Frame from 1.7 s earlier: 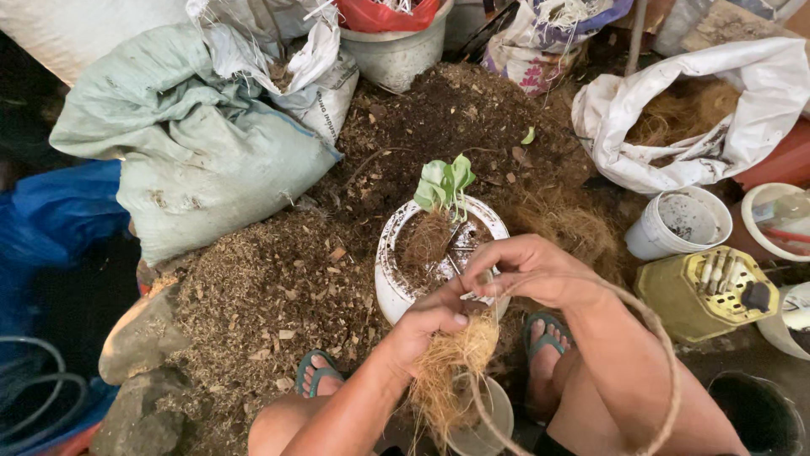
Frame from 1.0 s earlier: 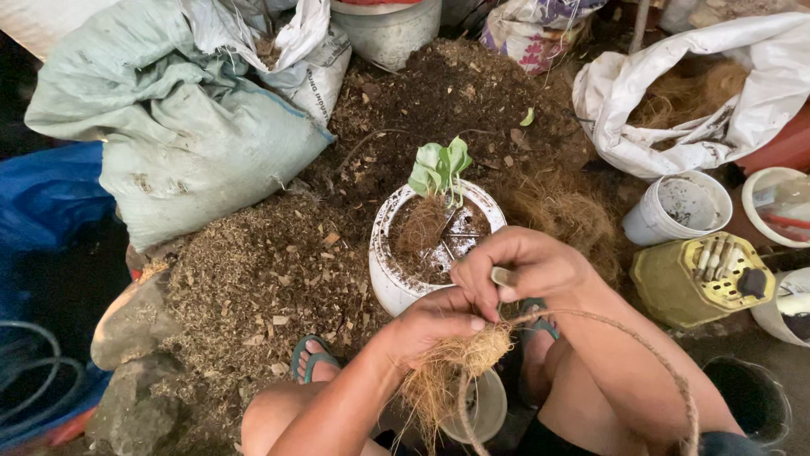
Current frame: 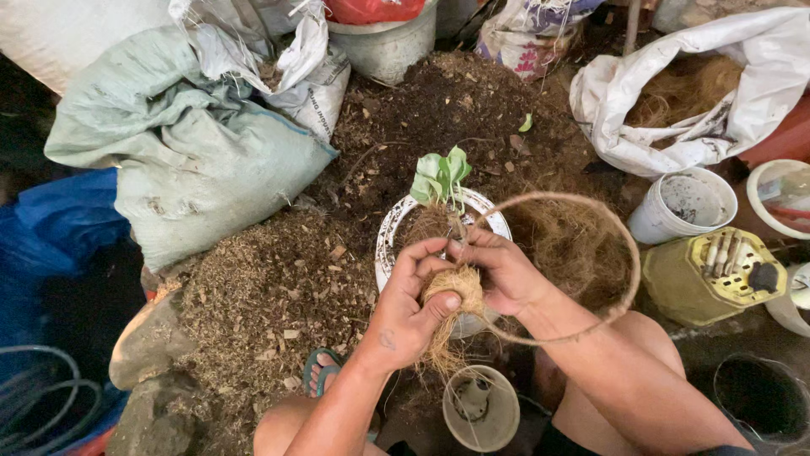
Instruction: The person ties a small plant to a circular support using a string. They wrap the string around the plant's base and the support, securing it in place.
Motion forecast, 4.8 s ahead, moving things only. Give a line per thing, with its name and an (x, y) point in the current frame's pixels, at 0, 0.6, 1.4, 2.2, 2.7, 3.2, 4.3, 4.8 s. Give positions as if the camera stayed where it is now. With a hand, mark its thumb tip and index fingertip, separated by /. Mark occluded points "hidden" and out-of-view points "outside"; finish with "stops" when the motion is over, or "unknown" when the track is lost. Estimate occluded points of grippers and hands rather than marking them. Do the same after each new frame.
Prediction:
twine hoop with coconut fiber bundle: (461, 289) (431, 268) (434, 272) (422, 271) (421, 272) (390, 248) (420, 247) (416, 248)
small stick spool of string: (483, 252) (478, 240) (462, 302) (453, 273) (452, 303) hidden hidden (491, 258)
left hand: (458, 297)/(445, 248) (430, 271)/(426, 245) (438, 277)/(436, 252) (439, 275)/(426, 255) (449, 285)/(424, 259) (410, 245)/(384, 234) (423, 250)/(403, 244) (413, 249)/(398, 239)
right hand: (457, 247)/(447, 239) (462, 258)/(473, 252) (480, 312)/(468, 292) (454, 288)/(447, 269) (454, 277)/(438, 253) (461, 264)/(464, 241) (455, 276)/(454, 282) (465, 262)/(468, 276)

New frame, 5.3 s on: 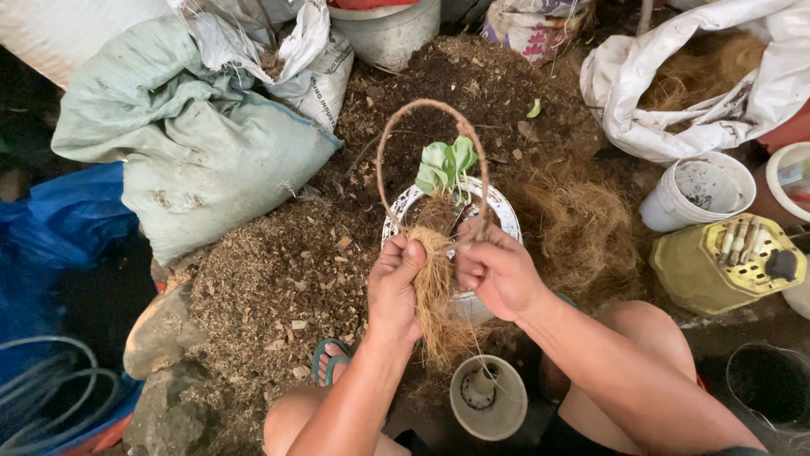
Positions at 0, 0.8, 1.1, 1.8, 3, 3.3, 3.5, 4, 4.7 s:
twine hoop with coconut fiber bundle: (430, 246) (441, 265) (435, 260) (445, 261) (442, 246) (433, 245) (421, 242) (432, 243) (438, 244)
small stick spool of string: (481, 233) (466, 239) (461, 241) hidden (449, 220) (466, 229) (478, 236) (453, 230) (430, 227)
left hand: (412, 243)/(421, 242) (448, 292)/(429, 239) (455, 271)/(440, 248) (453, 274)/(446, 250) (424, 243)/(435, 231) (414, 240)/(422, 229) (417, 239)/(417, 230) (447, 249)/(430, 229) (453, 252)/(405, 214)
right hand: (464, 248)/(464, 241) (454, 272)/(446, 252) (449, 258)/(444, 250) (460, 251)/(455, 247) (469, 236)/(459, 235) (464, 244)/(456, 237) (462, 252)/(465, 243) (468, 243)/(463, 223) (455, 229)/(444, 223)

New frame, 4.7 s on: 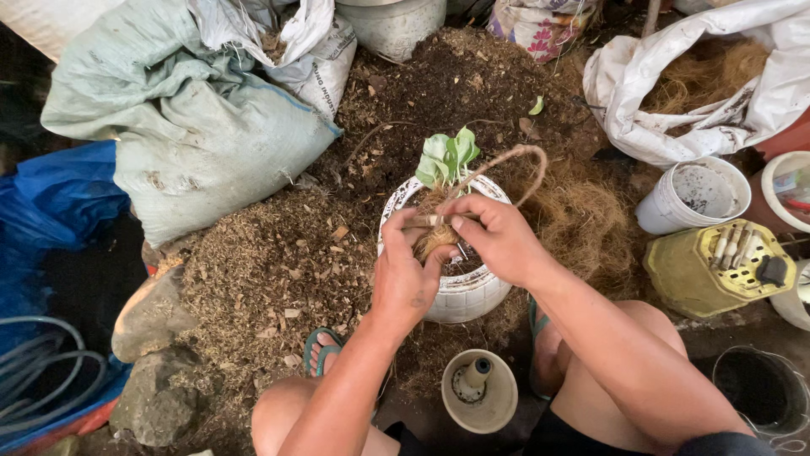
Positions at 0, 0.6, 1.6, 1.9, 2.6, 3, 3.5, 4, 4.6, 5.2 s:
twine hoop with coconut fiber bundle: (438, 238) (445, 247) (435, 213) (437, 215) (433, 222) (430, 208) (433, 224) (428, 234) (435, 246) (419, 237)
small stick spool of string: (430, 220) (445, 230) (439, 217) (448, 213) (450, 282) (476, 288) (489, 204) (455, 221) (459, 215) (464, 208)
left hand: (453, 247)/(406, 206) (462, 260)/(440, 211) (441, 246)/(440, 226) (453, 256)/(454, 240) (443, 240)/(440, 244) (425, 223)/(401, 195) (427, 227)/(426, 211) (439, 239)/(429, 227) (445, 255)/(443, 238) (417, 239)/(418, 228)
right hand: (456, 223)/(445, 217) (447, 230)/(444, 221) (465, 240)/(454, 215) (470, 234)/(452, 226) (442, 268)/(463, 270) (450, 267)/(466, 279) (470, 211)/(469, 212) (459, 227)/(460, 222) (462, 236)/(453, 235) (476, 255)/(476, 204)

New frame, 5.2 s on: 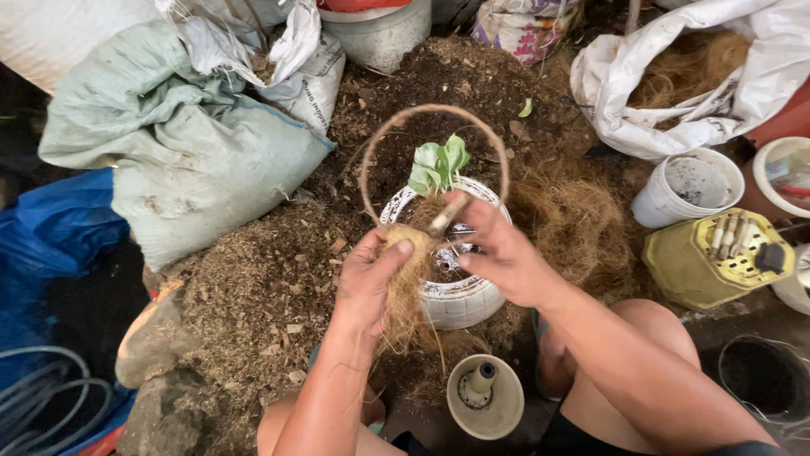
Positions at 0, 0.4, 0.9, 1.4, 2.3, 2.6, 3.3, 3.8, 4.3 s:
twine hoop with coconut fiber bundle: (408, 243) (428, 248) (428, 236) (434, 241) (405, 232) (450, 271) (436, 289) (439, 277) (474, 334)
small stick spool of string: (449, 213) (489, 209) (490, 221) (492, 234) (442, 306) (443, 312) (446, 329) (448, 342) (458, 260)
left hand: (405, 245)/(406, 235) (419, 246)/(422, 237) (434, 243)/(428, 222) (442, 251)/(415, 209) (419, 251)/(410, 237) (454, 284)/(452, 280) (442, 317)/(442, 301) (442, 297)/(435, 276) (468, 358)/(473, 332)
right hand: (463, 257)/(461, 208) (467, 228)/(469, 225) (455, 239)/(453, 242) (468, 231)/(465, 230) (453, 312)/(459, 303) (454, 344)/(446, 331) (460, 275)/(457, 271) (461, 350)/(454, 333) (458, 279)/(458, 270)

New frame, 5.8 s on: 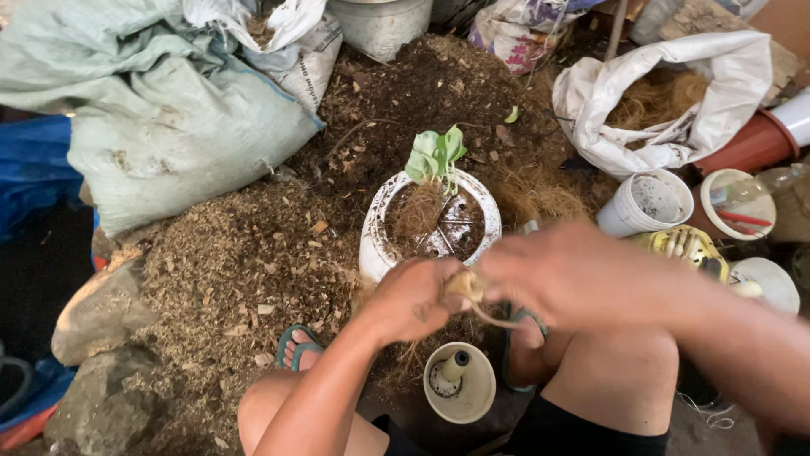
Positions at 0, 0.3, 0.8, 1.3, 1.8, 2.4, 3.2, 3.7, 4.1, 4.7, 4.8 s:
twine hoop with coconut fiber bundle: (466, 288) (485, 316) (419, 228) (468, 285) (439, 252) (401, 216) (478, 315) (414, 215) (429, 227) (442, 233) (442, 233)
small stick spool of string: hidden (482, 209) (459, 328) hidden hidden (475, 284) (463, 190) (471, 229) (457, 260) (463, 242) (461, 230)
left hand: (464, 305)/(458, 299) (483, 339)/(482, 303) (432, 240)/(423, 223) (465, 302)/(460, 296) (442, 274)/(434, 253) (403, 231)/(386, 220) (475, 336)/(475, 304) (411, 223)/(414, 209) (430, 243)/(423, 203) (441, 256)/(423, 204) (440, 256)/(422, 204)
right hand: (502, 300)/(502, 286) (476, 238)/(481, 231) (453, 280)/(462, 295) (496, 286)/(491, 271) (453, 239)/(445, 243) (466, 295)/(460, 292) (455, 212)/(457, 206) (463, 236)/(462, 242) (454, 270)/(462, 253) (459, 254)/(463, 233) (459, 249)/(466, 225)

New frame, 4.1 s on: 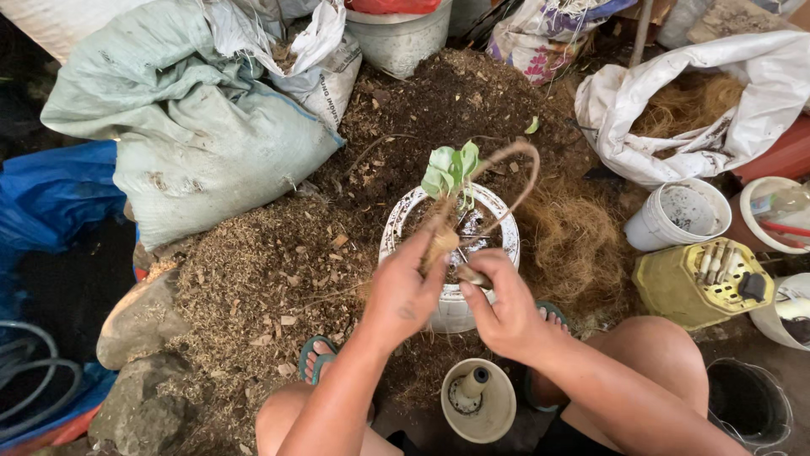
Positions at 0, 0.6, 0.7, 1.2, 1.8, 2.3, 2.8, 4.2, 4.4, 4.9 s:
twine hoop with coconut fiber bundle: (443, 242) (456, 247) (456, 247) (458, 237) (452, 240) (463, 266) (453, 272) (472, 261) stops
small stick spool of string: (471, 275) (477, 257) (475, 245) (467, 235) (464, 239) (471, 257) (463, 262) (516, 245) (497, 208) hidden
left hand: (444, 258)/(437, 218) (455, 270)/(438, 219) (454, 271)/(436, 218) (454, 265)/(436, 218) (450, 262)/(435, 212) (459, 279)/(457, 236) (466, 282)/(464, 234) (482, 277)/(452, 211) (475, 282)/(455, 218) (469, 284)/(458, 218)
right hand: (469, 285)/(476, 268) (473, 269)/(477, 248) (473, 264)/(480, 240) (478, 252)/(476, 239) (473, 256)/(476, 234) (478, 266)/(477, 248) (459, 275)/(452, 251) (552, 219)/(533, 219) (514, 221)/(499, 204) (490, 251)/(480, 240)

